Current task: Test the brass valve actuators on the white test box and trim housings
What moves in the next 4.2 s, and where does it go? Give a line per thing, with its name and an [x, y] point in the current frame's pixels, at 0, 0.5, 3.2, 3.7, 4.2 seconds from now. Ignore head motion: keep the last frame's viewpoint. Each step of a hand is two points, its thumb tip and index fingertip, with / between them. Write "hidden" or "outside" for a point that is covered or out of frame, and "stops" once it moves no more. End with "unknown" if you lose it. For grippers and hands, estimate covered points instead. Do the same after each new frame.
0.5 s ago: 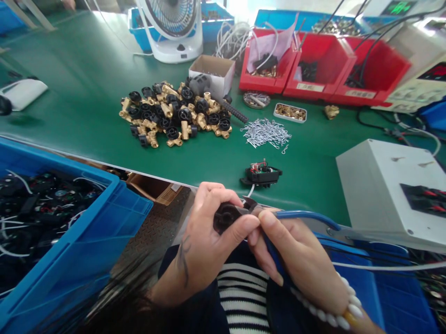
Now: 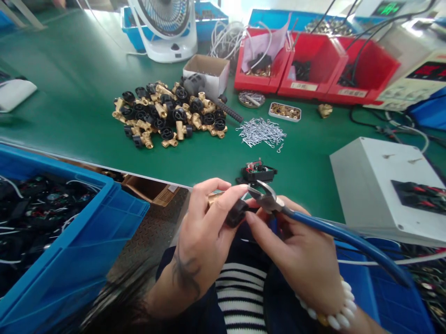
black and brass valve actuator: [233, 212] [235, 214] hidden hidden [245, 208]
blue-handled cutting pliers: [296, 217] [298, 221] hidden hidden [326, 221]
right hand: [250, 211]/[246, 209] [254, 208]/[251, 220] unknown

